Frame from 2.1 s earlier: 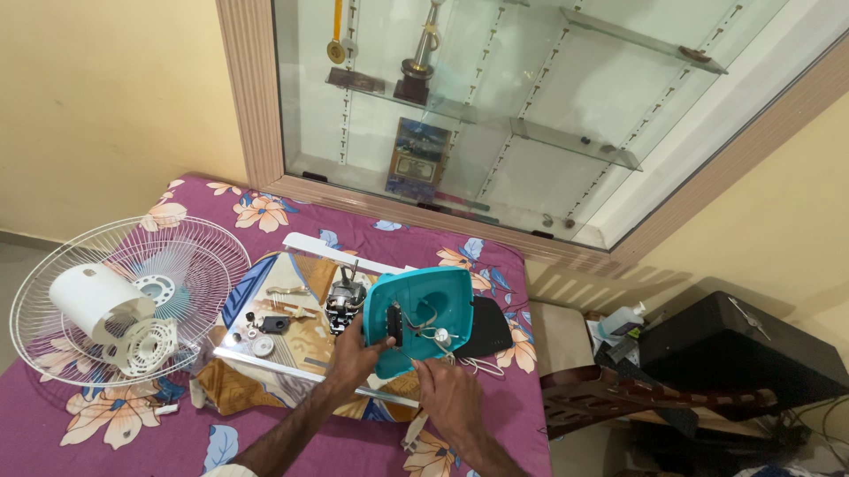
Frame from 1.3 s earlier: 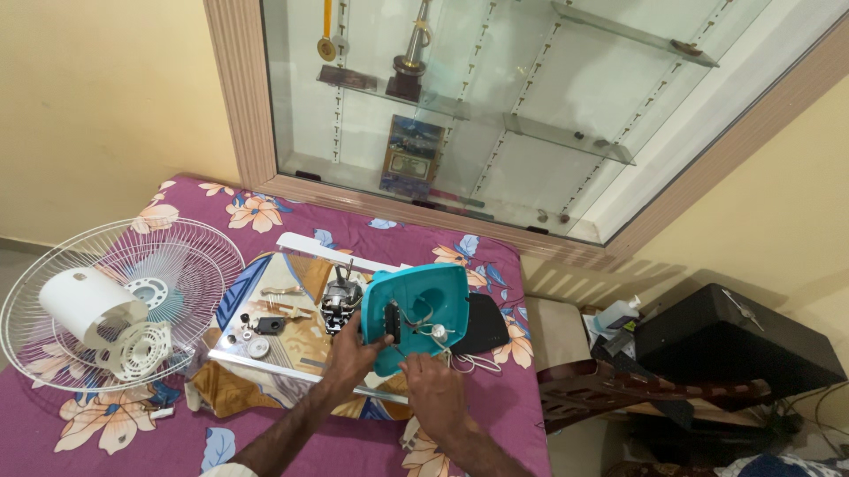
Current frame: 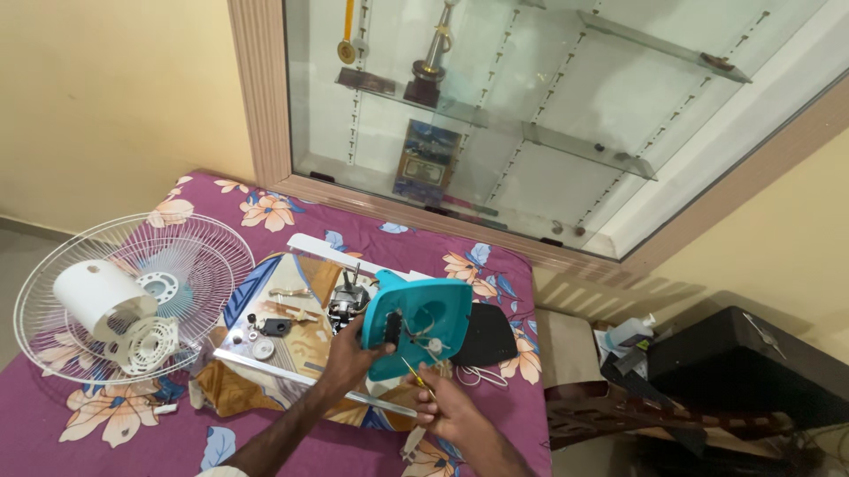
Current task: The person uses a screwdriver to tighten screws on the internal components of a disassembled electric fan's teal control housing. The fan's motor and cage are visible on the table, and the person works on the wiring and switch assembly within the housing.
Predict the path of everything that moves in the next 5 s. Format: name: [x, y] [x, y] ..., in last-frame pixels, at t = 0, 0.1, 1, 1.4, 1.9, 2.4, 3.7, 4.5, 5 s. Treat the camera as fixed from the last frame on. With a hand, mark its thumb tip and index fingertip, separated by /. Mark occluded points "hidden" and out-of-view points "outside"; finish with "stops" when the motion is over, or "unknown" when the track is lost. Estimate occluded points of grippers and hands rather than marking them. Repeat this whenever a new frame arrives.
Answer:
yellow-handled screwdriver: [421, 382] [434, 380] [458, 349] [458, 350] [443, 328] [442, 331] [479, 337] [469, 335] [454, 324]
white cylindrical capacitor: [435, 346] [430, 353] [446, 343] [447, 338] [425, 324] [425, 332] [453, 332] [452, 331] [437, 333]
left hand: [393, 349]/[383, 320] [386, 354]/[375, 325] [385, 349]/[378, 333] [387, 349]/[379, 331] [387, 356]/[382, 338] [386, 353]/[379, 335] [378, 342]/[372, 324] stops
right hand: [424, 365]/[411, 381] [440, 365]/[428, 381] [445, 355]/[450, 331] [435, 345]/[443, 326] [417, 328]/[427, 310] [412, 339]/[423, 319] [451, 328]/[457, 327] [446, 332]/[445, 319] [450, 319]/[432, 327]

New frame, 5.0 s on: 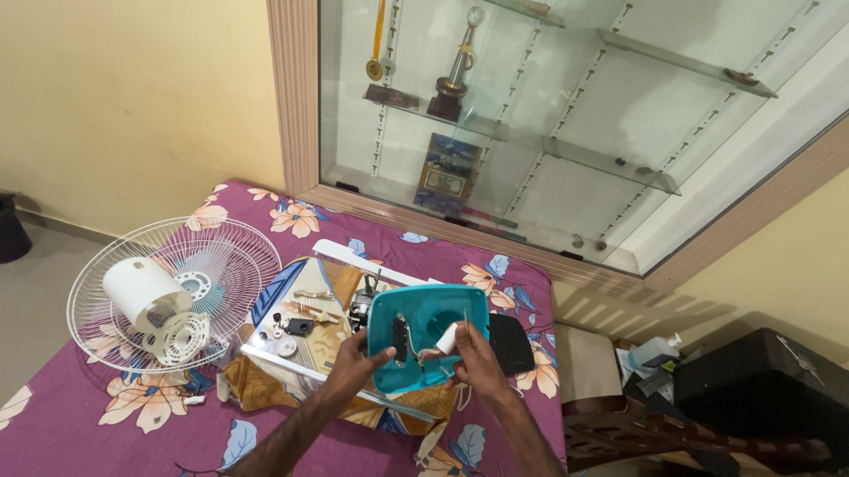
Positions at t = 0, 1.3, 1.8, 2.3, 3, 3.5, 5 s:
teal fan base housing: [427, 337] [432, 342] [428, 351] stops
yellow-handled screwdriver: [467, 331] [450, 338] [451, 346] [458, 365] [423, 397] [340, 367] [335, 373]
white cylindrical capacitor: [450, 338] [420, 330] [420, 341] [419, 348] stops
left hand: [392, 352]/[385, 334] [394, 356]/[386, 338] [392, 368]/[391, 352] [388, 380]/[376, 356] [315, 369]/[314, 365] [282, 338]/[278, 331] [284, 337]/[285, 328]
right hand: [464, 326]/[445, 334] [421, 346]/[433, 322] [425, 354]/[433, 336] [437, 371]/[443, 349] [402, 385]/[408, 386] [318, 367]/[325, 369] [315, 376]/[322, 379]

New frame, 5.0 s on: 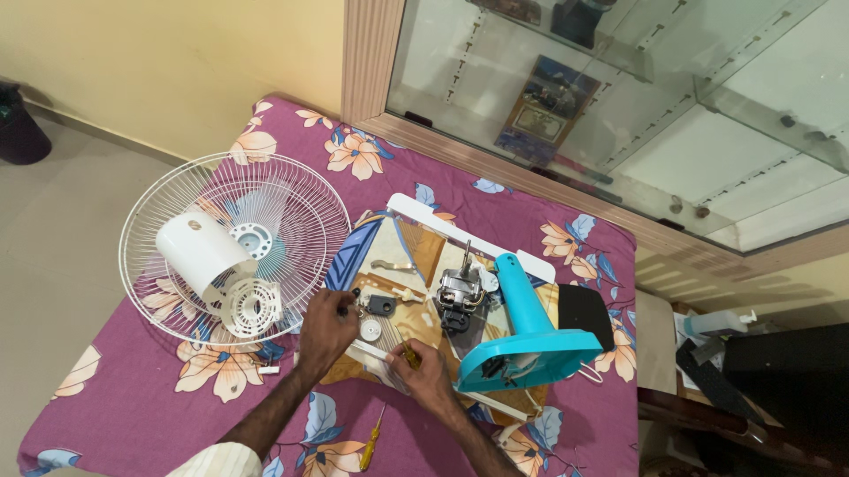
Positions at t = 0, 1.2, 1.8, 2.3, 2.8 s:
yellow-handled screwdriver: [410, 354] [419, 365] [419, 371] stops
right hand: [390, 358]/[395, 358] [400, 369]/[403, 369] [400, 371]/[403, 373] stops

